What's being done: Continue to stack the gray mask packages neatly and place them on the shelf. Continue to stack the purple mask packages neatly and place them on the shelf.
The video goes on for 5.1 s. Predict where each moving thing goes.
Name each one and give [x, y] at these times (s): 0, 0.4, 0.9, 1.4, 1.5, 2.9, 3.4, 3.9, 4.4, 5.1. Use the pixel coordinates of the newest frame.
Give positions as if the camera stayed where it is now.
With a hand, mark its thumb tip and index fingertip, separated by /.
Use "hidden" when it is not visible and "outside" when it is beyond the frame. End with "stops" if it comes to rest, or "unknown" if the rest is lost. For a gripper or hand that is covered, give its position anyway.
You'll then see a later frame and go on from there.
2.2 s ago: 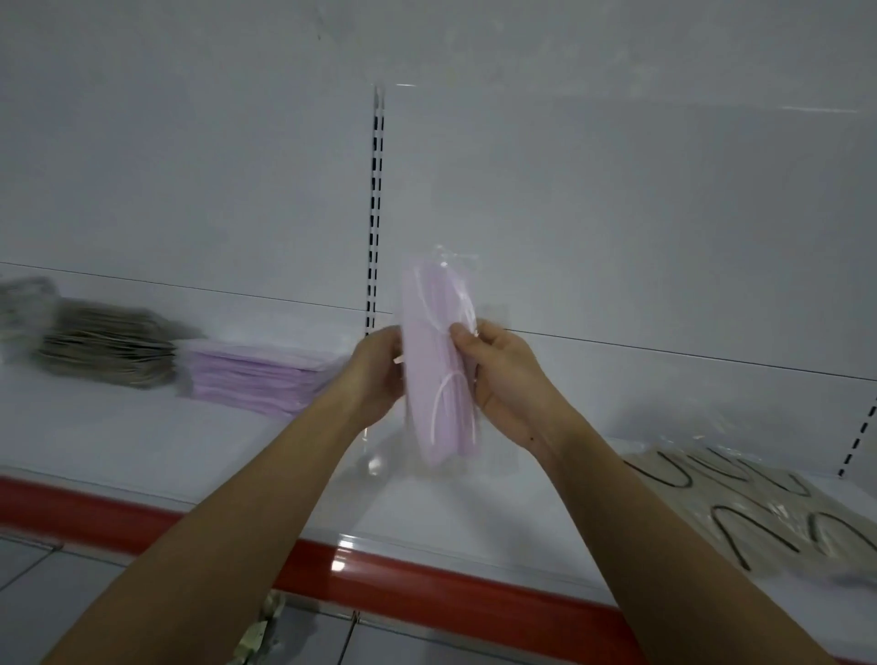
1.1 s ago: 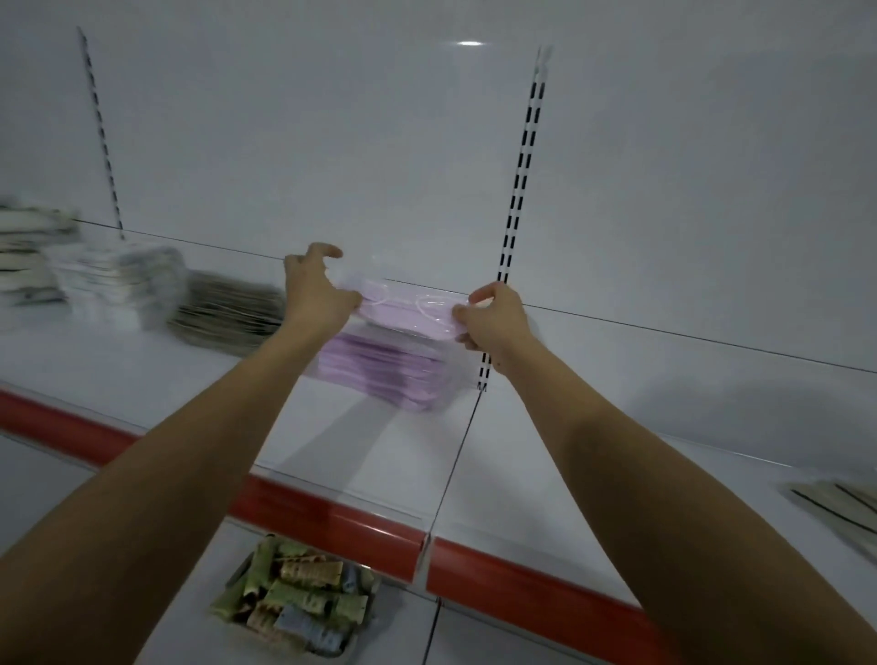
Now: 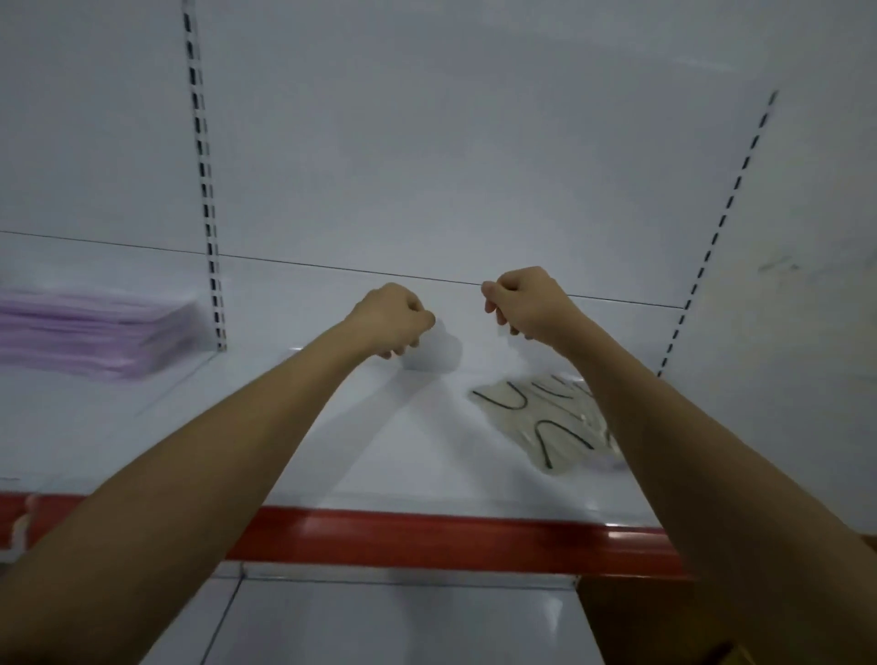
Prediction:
gray mask packs with black loops: [545, 418] [575, 420] [545, 413] [476, 374] [463, 371] [549, 375] [556, 357] [504, 309] [170, 260] outside
left hand: [427, 318]/[424, 329] [568, 421]/[508, 370] [543, 367]/[501, 334] [481, 356]/[421, 288] [468, 353]/[399, 286] [570, 365]/[560, 332] [591, 324]/[495, 224] [517, 286]/[449, 228] [97, 231]/[54, 228] outside
right hand: [489, 284]/[490, 314] [619, 409]/[653, 394] [585, 409]/[583, 362] [566, 337]/[573, 331] [553, 402]/[569, 377] [564, 331]/[578, 305] [595, 308]/[583, 292] [578, 294]/[553, 294] [237, 295]/[281, 254] outside

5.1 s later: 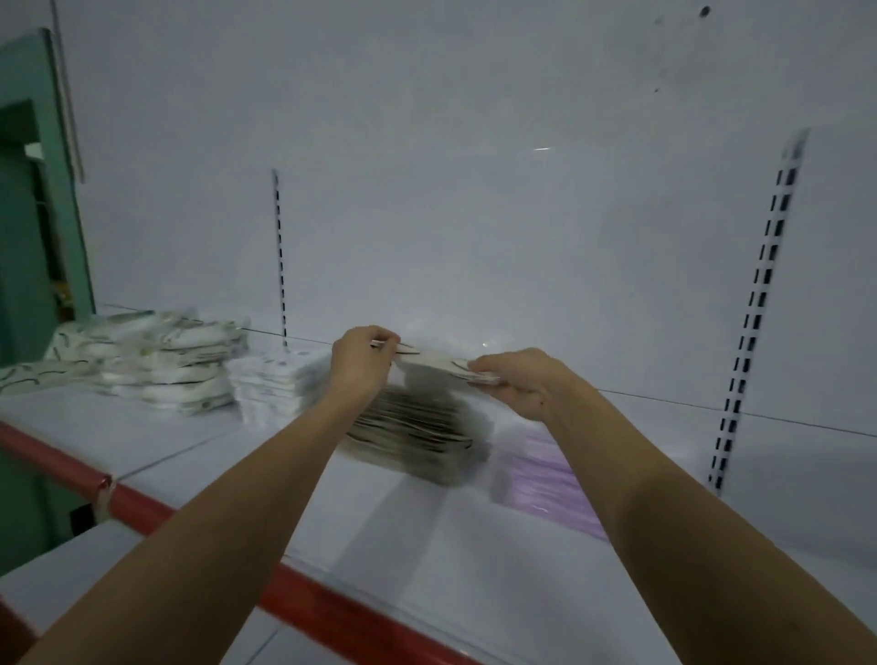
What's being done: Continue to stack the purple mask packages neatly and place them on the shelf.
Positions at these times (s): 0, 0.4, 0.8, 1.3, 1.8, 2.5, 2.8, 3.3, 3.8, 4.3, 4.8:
gray mask packs with black loops: [436, 363] [419, 399] [434, 406] stops
left hand: [390, 339]/[397, 342] [391, 362]/[372, 389] [406, 332]/[406, 353] outside outside outside outside outside outside outside outside/[806, 480]
right hand: [466, 371]/[474, 373] [450, 377]/[474, 403] [491, 351]/[495, 369] outside outside outside outside outside outside outside outside

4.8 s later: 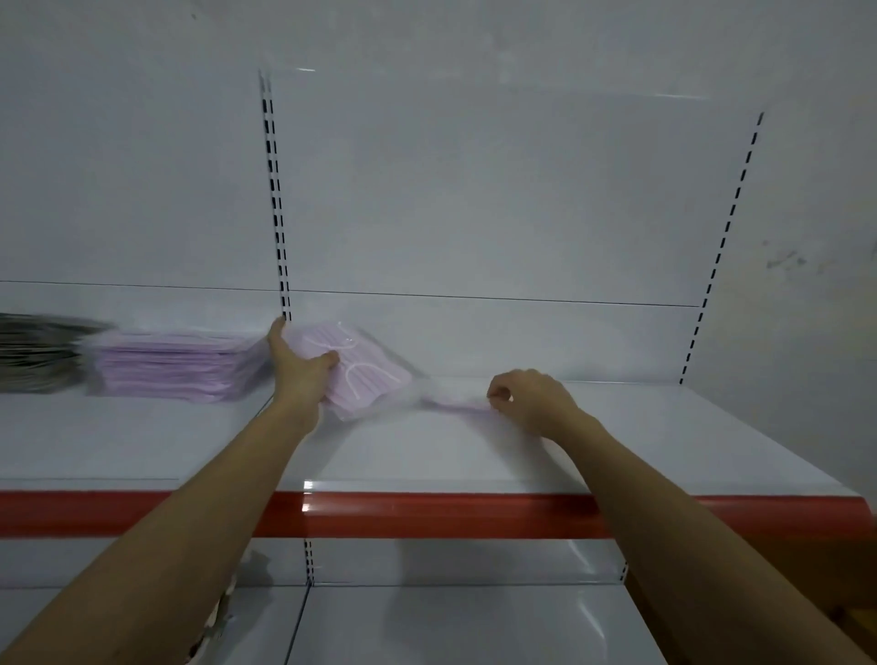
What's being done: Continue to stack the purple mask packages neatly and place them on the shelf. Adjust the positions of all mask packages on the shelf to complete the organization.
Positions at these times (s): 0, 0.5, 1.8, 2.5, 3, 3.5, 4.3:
purple mask packs: [354, 370] [427, 366] [214, 305] [192, 336] [116, 328] hidden hidden
left hand: [334, 357]/[293, 320] [441, 346]/[431, 344] [168, 290]/[64, 233] [152, 332]/[171, 318] outside outside outside
right hand: [499, 397]/[493, 403] [448, 324]/[425, 351] [267, 320]/[304, 296] [230, 313]/[241, 324] [22, 255]/[51, 282] outside outside

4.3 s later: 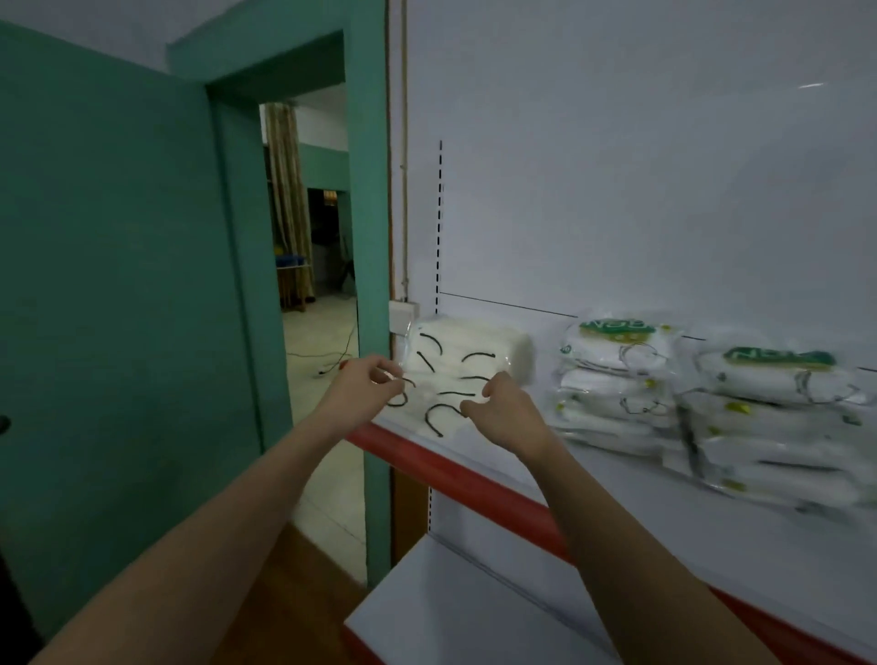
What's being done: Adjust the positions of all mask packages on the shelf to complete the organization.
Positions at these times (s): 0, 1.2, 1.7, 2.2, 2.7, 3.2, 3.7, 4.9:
cream mask packs with black loops: [452, 373] [443, 370] [448, 356] [453, 355] [452, 357] stops
bunch of N95 mask packs: [617, 381] [617, 381] [617, 381] [617, 381] [617, 381] [617, 381] [617, 381] [596, 375]
left hand: [404, 382]/[402, 379] [412, 362]/[406, 333] [430, 380]/[434, 312] [438, 376]/[433, 313] [440, 379]/[440, 315] [436, 332]/[442, 297] [519, 316]/[511, 311] [571, 339]/[582, 360]
right hand: [460, 404]/[483, 394] [468, 383]/[496, 357] [480, 365]/[487, 358] [471, 372]/[515, 330] [450, 364]/[518, 333] [471, 328]/[495, 304] [624, 316]/[646, 308] [593, 401]/[628, 398]

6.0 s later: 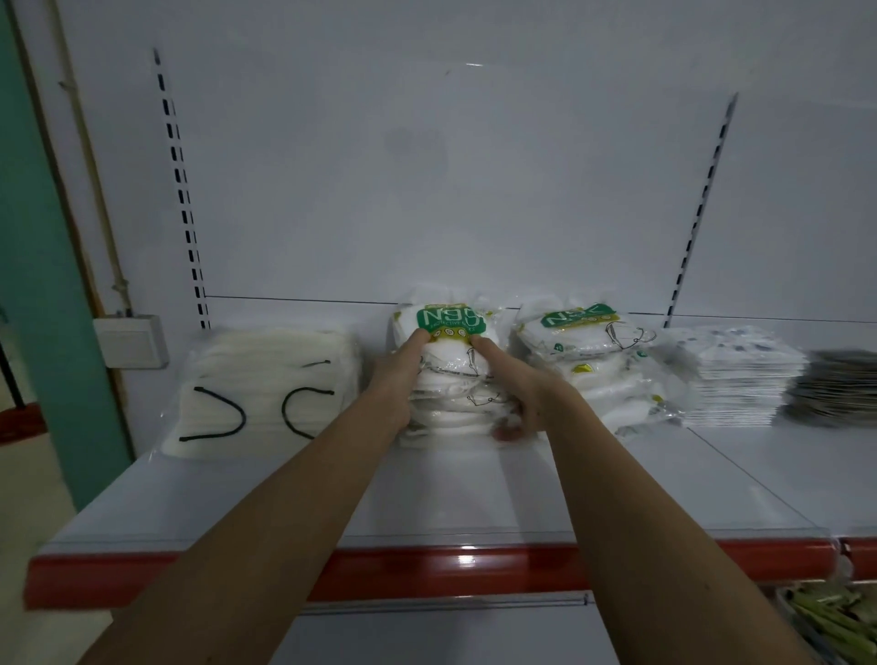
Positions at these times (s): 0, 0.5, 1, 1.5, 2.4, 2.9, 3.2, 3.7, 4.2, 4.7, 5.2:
cream mask packs with black loops: [263, 394] [263, 394] [263, 394] [263, 394] [273, 388] [259, 392] [259, 389] [283, 392] stops
bunch of N95 mask packs: [452, 370] [462, 358] [448, 403] stops
bunch of N95 mask packs: [592, 363] [592, 363] [592, 363] [592, 363] [592, 363] [592, 363] [592, 363] [592, 363] [592, 363] [595, 368] [608, 329]
left hand: [436, 330]/[440, 351] [432, 380]/[389, 307] [447, 402]/[404, 304] [456, 397]/[430, 322] [224, 424]/[257, 353] [219, 428]/[246, 351] [245, 428]/[251, 348] [297, 352]/[303, 305] [602, 361]/[548, 333] [592, 310]/[524, 343] [612, 346]/[564, 321]
right hand: [467, 333]/[478, 380] [469, 391]/[479, 368] [468, 378]/[522, 331] [471, 369]/[503, 335] [326, 428]/[281, 370] [308, 432]/[279, 349] [274, 417]/[272, 352] [320, 288]/[322, 290] [659, 277]/[666, 279] [617, 333]/[622, 356] [646, 351]/[641, 331]

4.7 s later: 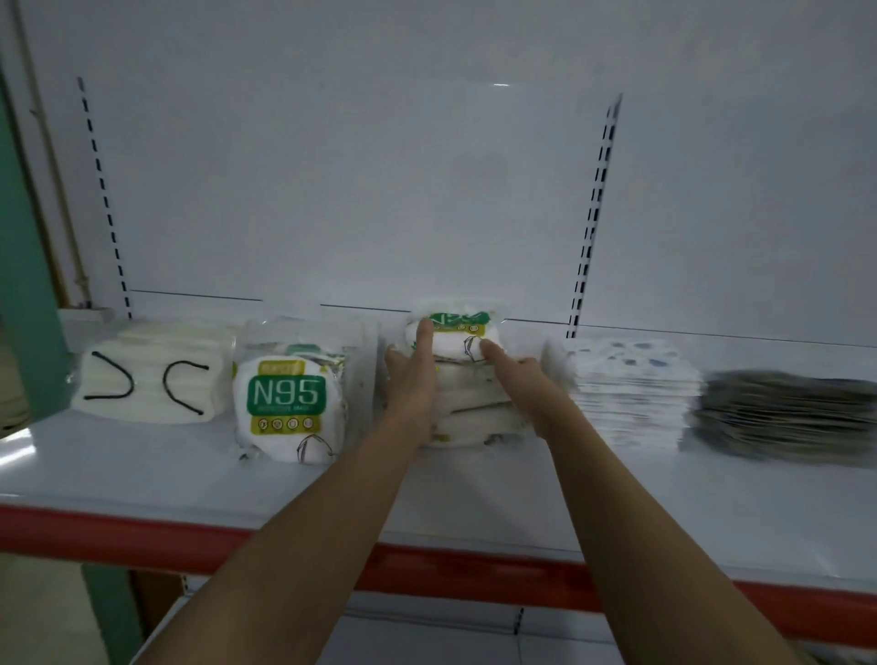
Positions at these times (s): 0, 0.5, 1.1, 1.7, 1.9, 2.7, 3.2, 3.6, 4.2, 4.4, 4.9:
bunch of N95 mask packs: [463, 373] [467, 332] [472, 370] [484, 420] [481, 420] [472, 416] [471, 417] [467, 410] stops
left hand: [426, 309]/[399, 344] [453, 347]/[422, 322] [471, 390]/[427, 287] [513, 440]/[511, 361] [512, 455]/[475, 332] [490, 440]/[452, 337] [492, 446]/[462, 334] [486, 472]/[481, 355] [470, 452]/[475, 355] [487, 457]/[482, 355] [496, 453]/[486, 352]
right hand: [479, 337]/[515, 365] [493, 356]/[518, 338] [486, 412]/[516, 351] [536, 334]/[516, 347] [529, 347]/[545, 347] [489, 349]/[503, 341] [516, 340]/[499, 344] [505, 339]/[497, 345] [506, 305]/[508, 316] [494, 314]/[514, 320] [509, 337]/[541, 342]

